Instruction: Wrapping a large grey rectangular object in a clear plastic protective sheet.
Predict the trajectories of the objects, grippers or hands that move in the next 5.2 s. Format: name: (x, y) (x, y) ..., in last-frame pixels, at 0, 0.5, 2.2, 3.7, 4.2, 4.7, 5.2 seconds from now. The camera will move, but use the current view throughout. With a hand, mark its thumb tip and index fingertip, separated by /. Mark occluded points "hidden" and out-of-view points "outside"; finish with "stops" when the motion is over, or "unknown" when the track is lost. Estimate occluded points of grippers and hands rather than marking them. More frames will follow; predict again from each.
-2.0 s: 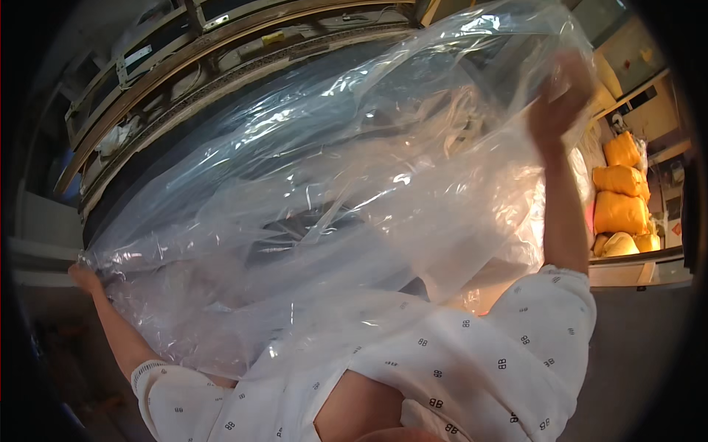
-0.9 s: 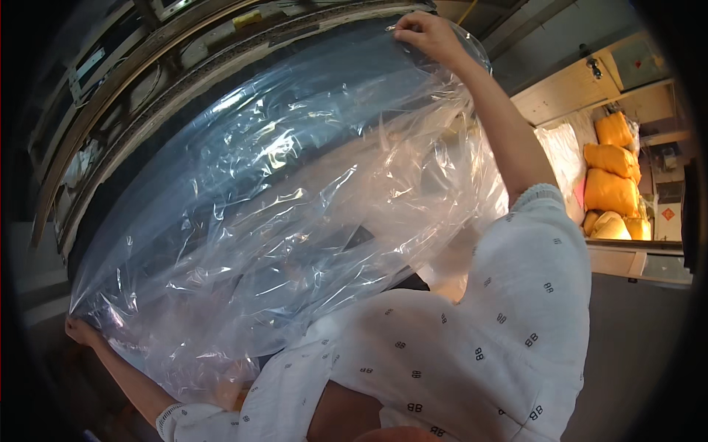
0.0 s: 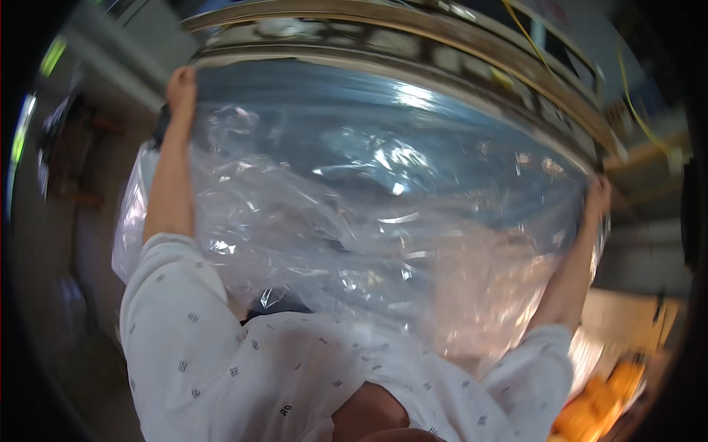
clear plastic sheet: (371, 204) (366, 177) (432, 235) (481, 219) (420, 227) (381, 237) (385, 250)
left hand: (177, 76)/(174, 76) (210, 50)/(207, 51) (205, 59)/(214, 52) (347, 75)/(347, 72) (241, 146)/(243, 149) (192, 177)/(194, 174) (209, 228)/(208, 222)
right hand: (596, 168)/(599, 165) (599, 158)/(601, 163) (529, 296)/(564, 288) (593, 169)/(594, 167) (540, 144)/(543, 143) (501, 132)/(506, 132) (486, 121)/(486, 119)

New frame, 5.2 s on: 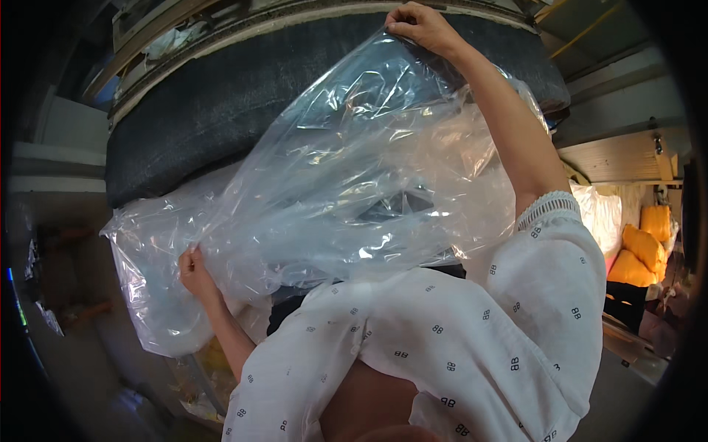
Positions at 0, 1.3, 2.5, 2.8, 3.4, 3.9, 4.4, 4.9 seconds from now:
clear plastic sheet: (360, 182) (334, 113) (412, 173) (407, 200) (382, 171) (427, 115) (376, 137) (355, 142)
left hand: (195, 250)/(192, 245) (149, 73)/(154, 82) (469, 70)/(477, 53) (442, 109)/(452, 90) (111, 243)/(110, 231) (82, 144)/(83, 141) (96, 205)/(95, 205) (102, 166)/(98, 168)
right hand: (396, 23)/(395, 22) outside/(478, 9) (508, 94)/(485, 106) (484, 119)/(459, 108) (512, 73)/(500, 67) (643, 145)/(639, 125) (535, 66)/(547, 59) (534, 42)/(550, 36)

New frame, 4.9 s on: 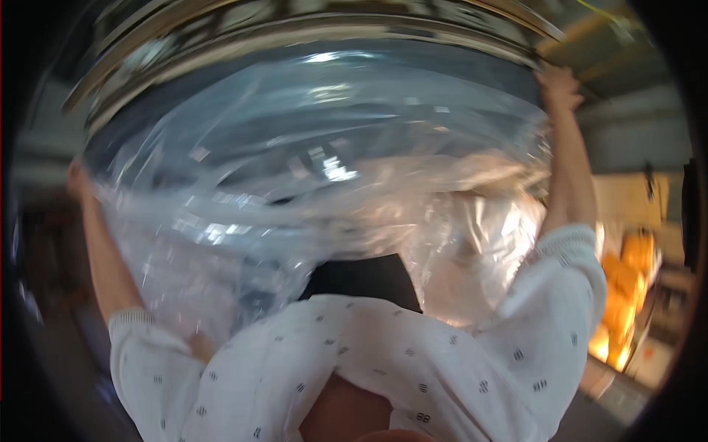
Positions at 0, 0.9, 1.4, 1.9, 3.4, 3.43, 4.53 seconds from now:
clear plastic sheet: (321, 171) (269, 218) (330, 177) (392, 177) (320, 172) (317, 174) (268, 157)
left hand: (79, 161)/(76, 162) (87, 135)/(86, 135) (87, 127)/(85, 126) (82, 142)/(82, 141) (45, 224)/(45, 219) (43, 234)/(42, 227) (96, 115)/(99, 114)
right hand: (537, 74)/(556, 70) (603, 220)/(602, 196) (522, 214)/(537, 203) (640, 182)/(646, 177) (458, 119)/(461, 92) (458, 114)/(461, 89) (529, 53)/(531, 55)

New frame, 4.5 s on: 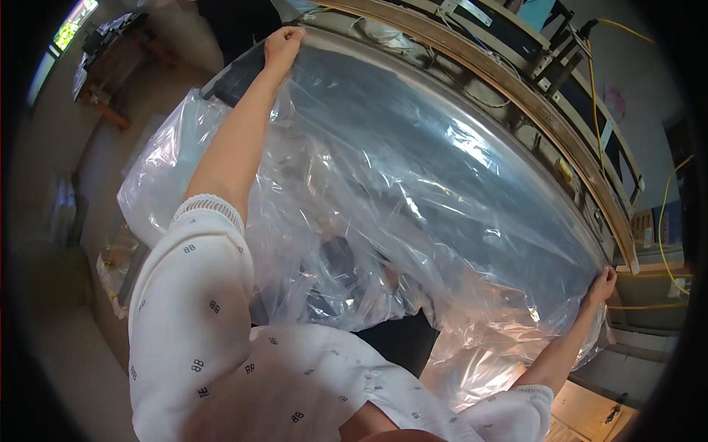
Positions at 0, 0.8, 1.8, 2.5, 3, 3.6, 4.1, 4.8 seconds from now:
clear plastic sheet: (404, 210) (411, 191) (365, 169) (355, 166) (438, 254) (466, 276) (474, 288) (452, 228)
left hand: (302, 32)/(302, 34) (281, 22)/(288, 22) (230, 19)/(240, 20) (210, 26)/(218, 27) (196, 39)/(195, 30) (355, 138)/(348, 134) (280, 144)/(285, 136) (373, 41)/(363, 41)
right hand: (606, 266)/(607, 268) (615, 271)/(614, 273) (595, 311)/(603, 312) (591, 307)/(602, 309) (546, 303)/(566, 288) (573, 282)/(588, 273) (607, 256)/(607, 255) (596, 245)/(597, 249)

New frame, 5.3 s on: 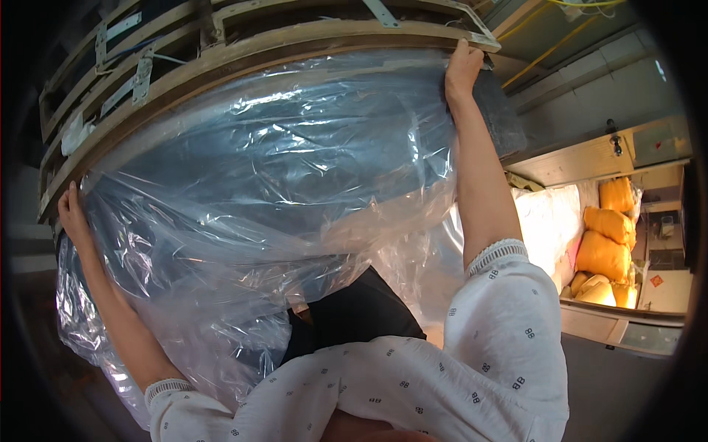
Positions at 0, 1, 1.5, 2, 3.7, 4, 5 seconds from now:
clear plastic sheet: (277, 199) (275, 253) (306, 204) (278, 251) hidden hidden hidden
clear plastic sheet: (117, 433) (117, 433) (137, 396) (155, 415) (387, 205) (436, 278) (382, 433)
left hand: (72, 185)/(74, 192) (183, 307)/(188, 295) (117, 311)/(118, 318) (129, 393)/(129, 390) (151, 410)/(126, 412) (509, 227)/(488, 218) unknown
right hand: (459, 39)/(461, 49) (426, 80)/(418, 61) (434, 76)/(429, 58) outside (604, 265)/(609, 258) (617, 273)/(622, 249) (567, 146)/(569, 143)

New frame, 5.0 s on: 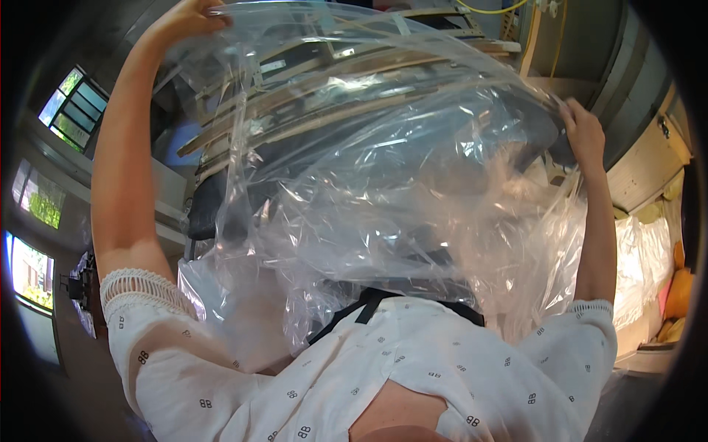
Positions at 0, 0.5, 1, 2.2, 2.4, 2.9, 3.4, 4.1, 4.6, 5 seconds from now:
clear plastic sheet: (387, 177) (448, 203) (538, 228) (431, 204) (379, 227) (376, 240) (390, 222) (471, 226) (466, 225) (468, 217)
left hand: (222, 27)/(225, 20) (390, 72)/(379, 92) (523, 101)/(523, 126) (323, 167)/(318, 158) (263, 278)/(262, 270) (358, 171)/(364, 151) (412, 122)/(409, 122) (490, 166)/(496, 155) (486, 147)/(490, 139) (333, 72)/(337, 70)
right hand: (565, 110)/(570, 110) (641, 254)/(639, 255) unknown

